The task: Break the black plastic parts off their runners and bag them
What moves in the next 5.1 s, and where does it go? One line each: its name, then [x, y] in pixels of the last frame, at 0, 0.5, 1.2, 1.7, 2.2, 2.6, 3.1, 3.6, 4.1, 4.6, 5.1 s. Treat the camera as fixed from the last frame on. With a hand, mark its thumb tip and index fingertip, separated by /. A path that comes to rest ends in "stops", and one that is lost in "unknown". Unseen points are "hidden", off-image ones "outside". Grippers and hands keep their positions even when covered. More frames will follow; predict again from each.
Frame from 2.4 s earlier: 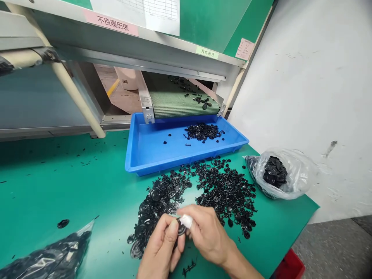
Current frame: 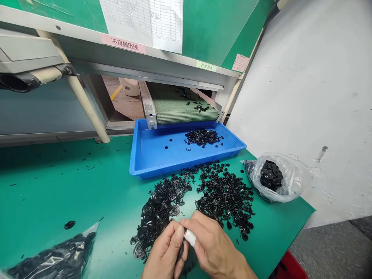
handful of black plastic discs: [181, 250] [177, 244] [174, 234] [177, 238] [176, 245] [179, 254] [177, 256] [165, 226] [166, 237] [159, 231] [152, 225]
black plastic disc with runner: hidden hidden hidden hidden [189, 215] [187, 231] [182, 239] [173, 212] hidden hidden hidden
black plastic disc with runner: hidden hidden hidden hidden hidden hidden hidden hidden [189, 195] [183, 225] [183, 230]
left hand: [185, 226]/[184, 246] [184, 221]/[182, 242] [178, 216]/[181, 235] [182, 222]/[185, 221] [183, 217]/[184, 226] [185, 224]/[185, 242] [184, 226]/[183, 249] [167, 207]/[173, 208] [175, 211]/[179, 211] [181, 217]/[182, 227] [179, 221]/[183, 230]
right hand: [193, 238]/[177, 232] [216, 169]/[209, 165] [217, 170]/[208, 167] [216, 172]/[210, 173] [190, 214]/[189, 207] [196, 235]/[188, 234] [191, 231]/[185, 240] [192, 190]/[187, 189] [200, 197]/[186, 192] [192, 229]/[182, 224] [190, 222]/[185, 224]

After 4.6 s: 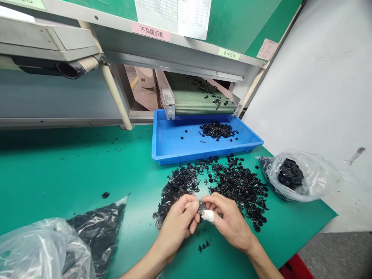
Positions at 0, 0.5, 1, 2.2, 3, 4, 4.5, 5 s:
handful of black plastic discs: [180, 208] [174, 202] [169, 196] hidden hidden [174, 202] hidden hidden
black plastic disc with runner: hidden hidden hidden [192, 196] [196, 206] hidden hidden hidden
black plastic disc with runner: hidden hidden hidden hidden hidden hidden [199, 184] [194, 200]
left hand: [200, 200]/[200, 208] [198, 203]/[200, 211] [172, 178]/[174, 186] [190, 198]/[193, 195] [195, 201]/[200, 207] [180, 182]/[179, 187] [190, 188]/[191, 190] [193, 193]/[190, 207]
right hand: [208, 212]/[199, 206] [207, 205]/[202, 206] [199, 197]/[188, 195] [206, 194]/[198, 191] [204, 205]/[197, 202] [204, 183]/[194, 181] [206, 182]/[198, 180] [201, 203]/[193, 197]

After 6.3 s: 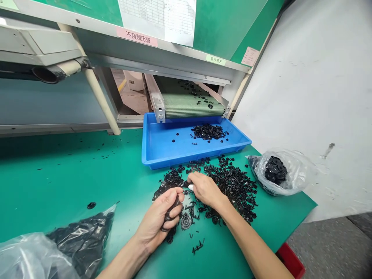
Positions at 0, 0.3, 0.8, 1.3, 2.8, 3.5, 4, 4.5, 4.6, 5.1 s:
handful of black plastic discs: [171, 211] [170, 209] [167, 206] [164, 204] hidden [165, 207] [180, 211] hidden hidden hidden
black plastic disc with runner: [187, 184] [189, 200] [180, 209] hidden hidden hidden hidden hidden hidden hidden
black plastic disc with runner: [186, 221] [186, 221] [186, 221] [186, 221] hidden [185, 220] [192, 205] [191, 215] [192, 216] [180, 201]
left hand: [180, 191]/[182, 193] [186, 196]/[187, 204] [182, 196]/[182, 215] [169, 185]/[172, 182] [185, 197]/[186, 204] [168, 186]/[170, 194] [192, 202]/[192, 207] [190, 206]/[186, 223] [191, 207]/[187, 223] [180, 192]/[178, 205]
right hand: [196, 183]/[190, 182] [198, 199]/[188, 197] [188, 205]/[177, 203] [192, 186]/[179, 183] [190, 199]/[185, 199] [190, 216]/[187, 225] [194, 199]/[195, 201] [200, 217]/[190, 217] [200, 218]/[191, 219] [197, 194]/[187, 196]

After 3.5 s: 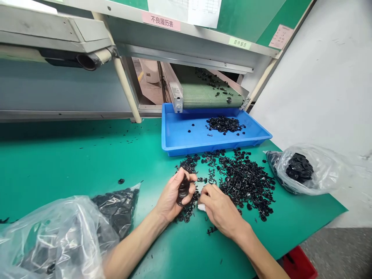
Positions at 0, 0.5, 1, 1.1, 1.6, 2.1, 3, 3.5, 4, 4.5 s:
handful of black plastic discs: [184, 188] [197, 194] hidden hidden hidden [165, 172] [173, 186] hidden hidden hidden
black plastic disc with runner: [201, 203] [208, 189] [208, 198] [208, 199] [198, 184] hidden hidden hidden hidden hidden
black plastic disc with runner: hidden hidden hidden hidden hidden hidden hidden [199, 181] [204, 195] [196, 187]
left hand: [187, 169]/[188, 177] [208, 187]/[208, 192] [207, 191]/[202, 205] [208, 191]/[203, 205] [197, 176]/[195, 188] [164, 155]/[165, 162] [183, 165]/[184, 169] [198, 181]/[199, 191] [205, 192]/[194, 204] [197, 177]/[195, 191]
right hand: [205, 200]/[201, 208] [210, 185]/[210, 187] [216, 202]/[206, 200] [216, 202]/[206, 202] [212, 181]/[203, 182] [207, 173]/[194, 171] [202, 168]/[197, 169] [207, 185]/[197, 182] [211, 198]/[205, 199] [209, 181]/[202, 182]

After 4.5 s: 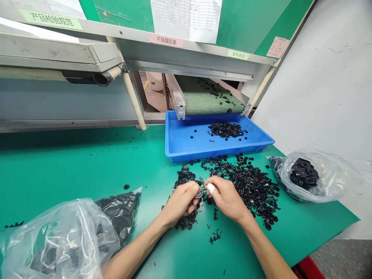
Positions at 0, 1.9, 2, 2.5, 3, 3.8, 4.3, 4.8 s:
handful of black plastic discs: hidden [202, 213] [204, 213] [189, 215] [182, 222] [228, 219] [318, 183] [323, 163]
left hand: [199, 183]/[197, 197] [215, 194]/[209, 207] [214, 193]/[208, 209] [199, 189]/[195, 205] [186, 191]/[186, 207] [240, 196]/[230, 204] [327, 173]/[322, 181] [343, 166]/[337, 160]
right hand: [212, 187]/[204, 188] [208, 201]/[203, 198] [214, 198]/[208, 195] [229, 193]/[221, 192] [206, 206]/[202, 208] [245, 202]/[234, 198] [252, 212]/[250, 205] [250, 208]/[248, 203]

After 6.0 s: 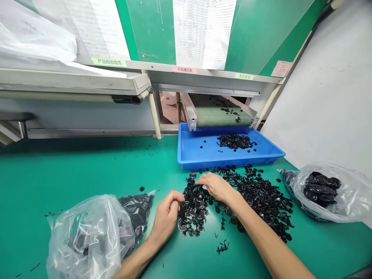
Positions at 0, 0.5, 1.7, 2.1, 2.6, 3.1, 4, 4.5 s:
black plastic disc with runner: hidden [194, 203] [172, 193] hidden hidden hidden hidden hidden
black plastic disc with runner: hidden hidden hidden [188, 197] [187, 207] [187, 204] hidden hidden
left hand: [180, 203]/[183, 204] [195, 210]/[197, 204] [173, 192]/[177, 193] [185, 196]/[190, 204] [186, 198]/[185, 216] [185, 199]/[187, 213] [185, 191]/[190, 193] [191, 205]/[192, 220]
right hand: [208, 179]/[199, 182] [199, 201]/[192, 197] [199, 174]/[194, 178] [199, 205]/[186, 204] [195, 207]/[184, 200] [196, 198]/[189, 195] [200, 189]/[194, 185] [195, 216]/[193, 220]

